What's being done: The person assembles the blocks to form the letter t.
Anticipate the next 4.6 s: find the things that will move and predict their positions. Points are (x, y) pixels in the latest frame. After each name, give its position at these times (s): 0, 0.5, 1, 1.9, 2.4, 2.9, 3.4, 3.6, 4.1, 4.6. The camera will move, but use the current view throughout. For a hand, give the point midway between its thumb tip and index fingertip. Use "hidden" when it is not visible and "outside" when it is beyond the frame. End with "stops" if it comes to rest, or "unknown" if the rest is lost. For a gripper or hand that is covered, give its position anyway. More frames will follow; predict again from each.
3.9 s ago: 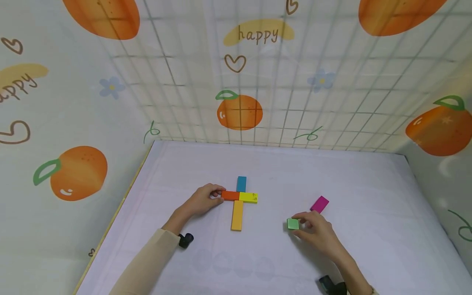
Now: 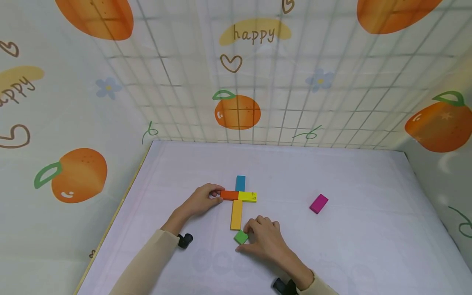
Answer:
magenta rectangular block: (319, 204) (319, 204) (319, 204) (319, 204) (319, 204) (319, 204) (318, 204) (317, 205) (307, 212) (299, 219)
right hand: (240, 241) (255, 231) (284, 219) (316, 202) (317, 202) (317, 204) (316, 204) (314, 206) (306, 213) (299, 221)

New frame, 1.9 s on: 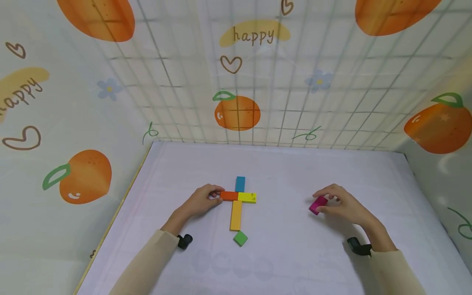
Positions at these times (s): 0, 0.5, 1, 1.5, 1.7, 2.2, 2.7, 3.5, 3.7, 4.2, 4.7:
magenta rectangular block: (318, 205) (318, 205) (318, 204) (317, 205) (316, 205) (306, 213) (299, 220) (283, 229) (280, 230) (271, 235) (263, 242)
right hand: (315, 203) (317, 203) (316, 205) (315, 205) (314, 206) (306, 213) (298, 222) (282, 230) (279, 232) (270, 237) (261, 244)

